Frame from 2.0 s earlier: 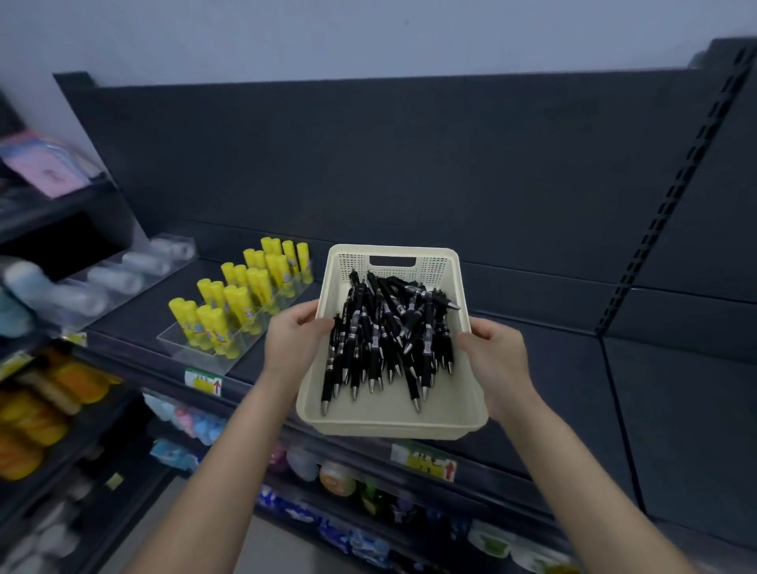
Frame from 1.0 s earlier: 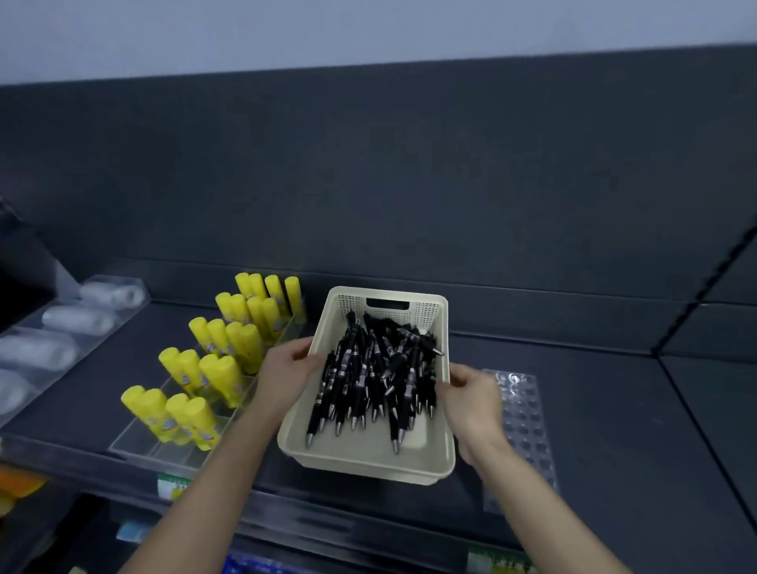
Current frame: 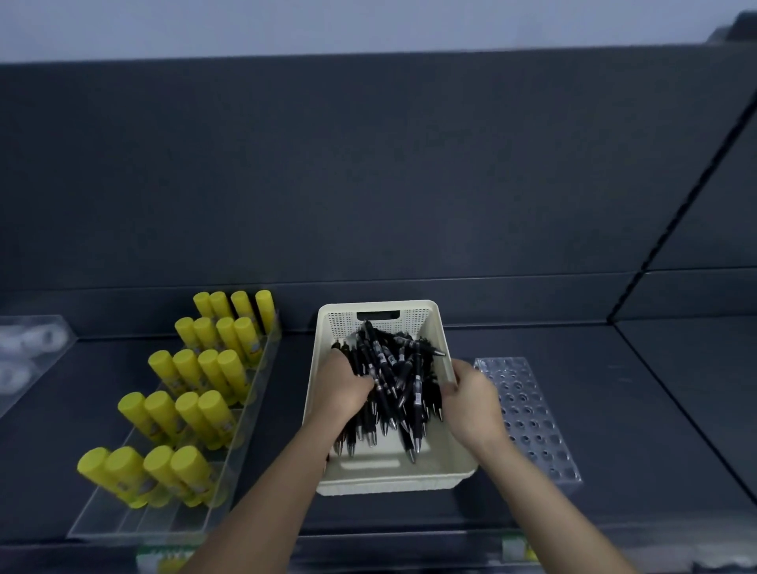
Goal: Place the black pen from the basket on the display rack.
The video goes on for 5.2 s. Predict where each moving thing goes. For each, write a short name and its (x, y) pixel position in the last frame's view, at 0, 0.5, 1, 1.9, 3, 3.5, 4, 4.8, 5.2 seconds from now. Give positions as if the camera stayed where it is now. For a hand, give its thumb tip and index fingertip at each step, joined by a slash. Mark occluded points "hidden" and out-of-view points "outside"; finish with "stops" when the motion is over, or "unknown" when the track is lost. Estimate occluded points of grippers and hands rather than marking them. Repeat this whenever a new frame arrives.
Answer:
small bunch of black pens: (345, 385) (366, 363) (428, 363) (426, 381) (429, 374) (441, 355) (444, 357) hidden hidden
black click pen: hidden hidden (469, 321) (494, 336) (491, 342) stops
black click pen: hidden hidden hidden hidden (533, 321) (512, 329) (504, 341) stops
black click pen: hidden hidden hidden hidden hidden hidden hidden (547, 322) (519, 341)
left hand: (368, 375)/(358, 374) (374, 348)/(377, 351) (452, 348)/(449, 348) (442, 359)/(444, 355) (447, 356)/(463, 353) (444, 357)/(459, 346) (446, 365)/(457, 367) (407, 358)/(392, 339) (408, 366)/(395, 355)
right hand: (457, 385)/(437, 378) (455, 382)/(438, 380) (465, 318)/(467, 333) (497, 333)/(498, 335) (536, 309)/(541, 323) (513, 321)/(518, 326) (517, 339)/(519, 327) (553, 308)/(550, 306) (525, 332)/(528, 337)

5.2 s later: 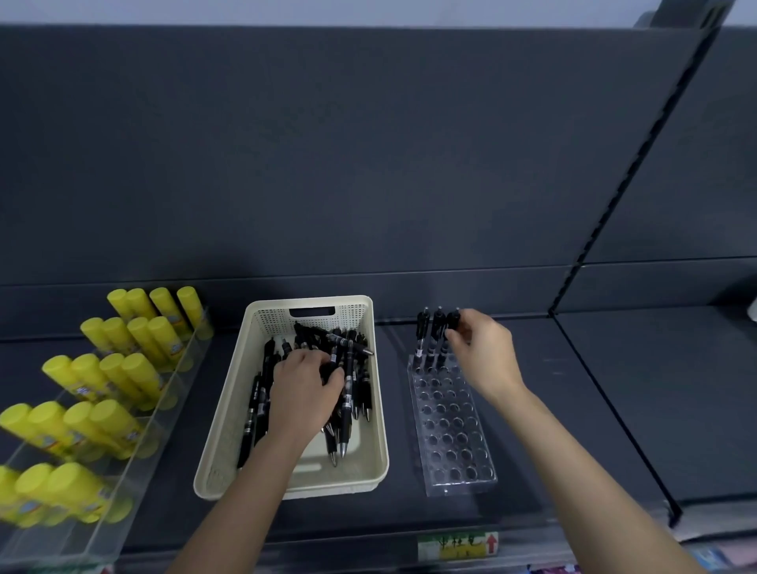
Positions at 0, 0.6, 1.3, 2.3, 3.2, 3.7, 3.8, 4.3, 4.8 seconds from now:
bunch of black pens: hidden hidden (290, 376) (288, 360) (342, 389) (347, 383) (349, 384) (346, 368) (373, 372)
black click pen: hidden hidden hidden hidden (492, 322) (469, 332) (464, 334) (461, 338) hidden
left hand: (336, 365)/(326, 353) (337, 364)/(328, 353) (305, 371)/(280, 361) (295, 339)/(296, 347) (336, 310)/(343, 342) (359, 350)/(362, 344) (357, 350)/(364, 348) (361, 332)/(370, 333) (398, 341)/(404, 333)
right hand: (454, 328)/(456, 334) (454, 337)/(458, 321) (382, 379)/(376, 339) (372, 372)/(366, 354) (477, 330)/(474, 334) (472, 336)/(470, 336) (467, 339)/(464, 340) (470, 346)/(464, 349) (404, 328)/(409, 343)

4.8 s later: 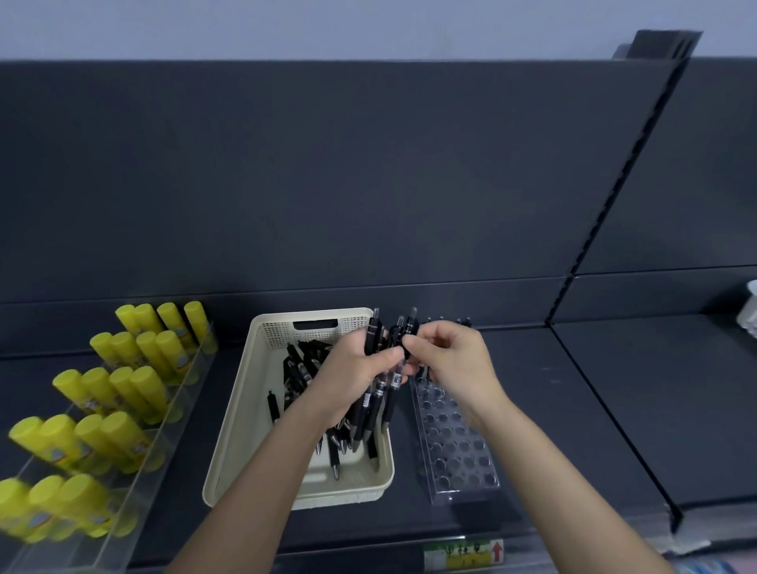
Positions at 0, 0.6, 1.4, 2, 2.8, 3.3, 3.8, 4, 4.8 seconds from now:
bunch of black pens: (377, 381) (348, 383) (354, 381) (360, 379) (358, 369) (358, 371) (371, 372) (382, 374) (357, 371)
black click pen: (403, 349) (435, 345) (428, 355) stops
black click pen: hidden hidden hidden hidden (453, 342) (440, 351) stops
left hand: (401, 350)/(406, 342) (356, 360)/(364, 342) (370, 354)/(376, 343) (373, 358)/(379, 341) (372, 341)/(376, 337) (365, 340)/(371, 334) (387, 349)/(394, 352) (401, 350)/(409, 350) (365, 345)/(368, 349)
right hand: (407, 337)/(412, 352) (437, 335)/(445, 339) (426, 349)/(433, 356) (432, 341)/(442, 351) (460, 330)/(463, 336) (449, 343)/(455, 352) (446, 351)/(452, 355) (442, 348)/(443, 342) (472, 326)/(468, 320)

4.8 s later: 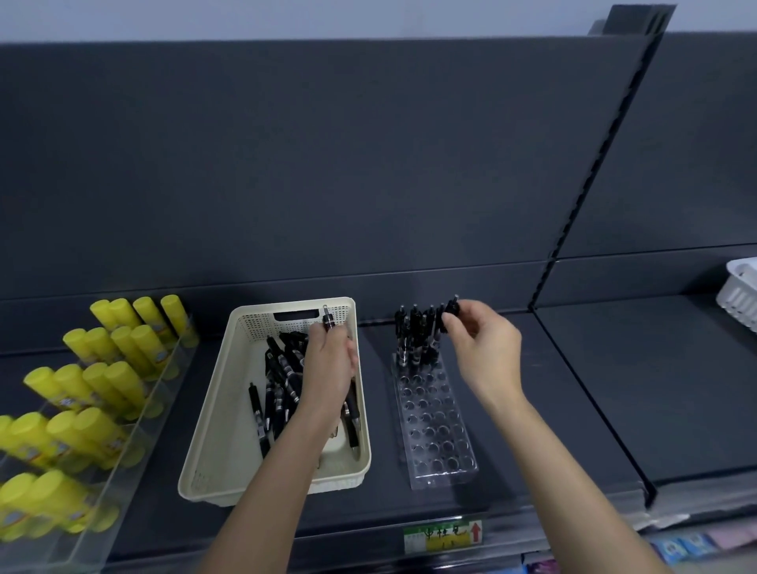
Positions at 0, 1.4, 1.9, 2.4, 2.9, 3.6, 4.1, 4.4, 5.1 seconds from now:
black click pen: hidden (407, 335) (465, 331) (446, 340) (441, 341) (441, 341) (441, 341) (441, 341) hidden
bunch of black pens: hidden hidden hidden hidden hidden hidden (298, 381) (252, 366) (210, 365)
left hand: (342, 334)/(345, 338) (407, 348)/(400, 338) (334, 367)/(323, 349) (317, 372)/(295, 360) (316, 372)/(299, 357) (301, 369)/(282, 363) (310, 372)/(303, 377) (264, 344)/(261, 357) (224, 351)/(224, 360)
right hand: (449, 313)/(446, 307) (423, 327)/(422, 331) (475, 306)/(481, 313) (453, 321)/(460, 322) (454, 330)/(464, 326) (361, 369)/(352, 350) (366, 374)/(356, 344) (369, 376)/(357, 345) (267, 406)/(260, 413)

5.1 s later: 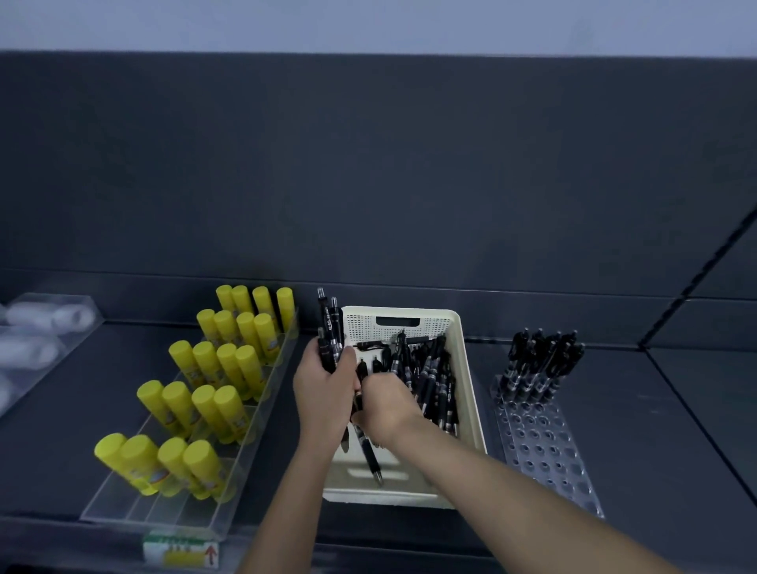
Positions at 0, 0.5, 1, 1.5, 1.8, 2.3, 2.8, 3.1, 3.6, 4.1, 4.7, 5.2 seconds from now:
bunch of black pens: (335, 361) (319, 376) (346, 390) (426, 389) (440, 398) (446, 397) (443, 396) (440, 397) (447, 395) (451, 395) (450, 396) (454, 407)
handful of black pens: hidden (389, 378) (402, 364) hidden hidden hidden hidden hidden hidden hidden hidden hidden
black click pen: hidden hidden hidden (467, 332) (516, 320) (569, 350) (529, 376) (518, 378) (518, 379) (523, 380) (520, 379) hidden
black click pen: hidden hidden hidden hidden hidden hidden hidden hidden hidden (479, 348) (481, 347) (550, 348)
left hand: (347, 349)/(348, 358) (335, 350)/(340, 340) (374, 357)/(367, 363) (449, 382)/(454, 375) (462, 374)/(462, 372) (469, 380)/(466, 378) (461, 373)/(461, 374) (456, 373)/(463, 372) (470, 378)/(468, 376) (481, 388)/(472, 382) (479, 386)/(475, 380) (493, 390)/(480, 395)
right hand: (369, 408)/(368, 415) (353, 414)/(357, 410) (379, 345)/(381, 366) (461, 337)/(448, 367) (508, 335)/(487, 342) (549, 370)/(559, 382) (531, 378)/(529, 379) (519, 387)/(518, 387) (520, 394)/(521, 387) (526, 392)/(542, 409) (515, 399)/(532, 415) (540, 347)/(538, 359)

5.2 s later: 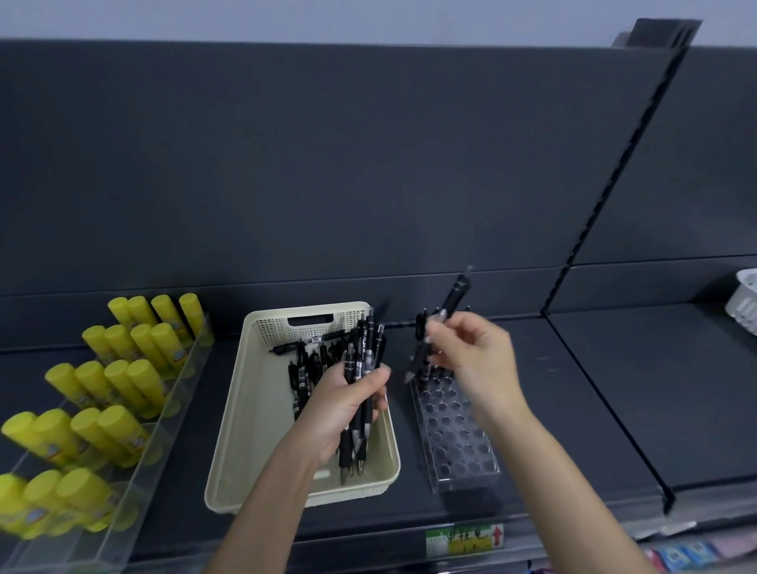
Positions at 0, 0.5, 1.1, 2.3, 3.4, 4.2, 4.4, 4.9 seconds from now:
black click pen: (439, 324) (453, 348) (440, 355) hidden hidden hidden hidden hidden
black click pen: hidden hidden (379, 358) (460, 354) hidden hidden hidden hidden
black click pen: hidden hidden hidden hidden (413, 369) (474, 353) (468, 356) (464, 358)
left hand: (392, 371)/(384, 378) (374, 379)/(376, 369) (377, 369)/(377, 358) (380, 382)/(381, 373) (390, 377)/(396, 369) (373, 375)/(379, 358) (374, 376)/(380, 358) (381, 375)/(385, 356)
right hand: (429, 325)/(429, 336) (452, 352)/(461, 357) (441, 371)/(450, 375) (460, 354)/(468, 360) (419, 353)/(426, 368) (480, 347)/(486, 362) (474, 355)/(478, 365) (466, 349)/(467, 353)

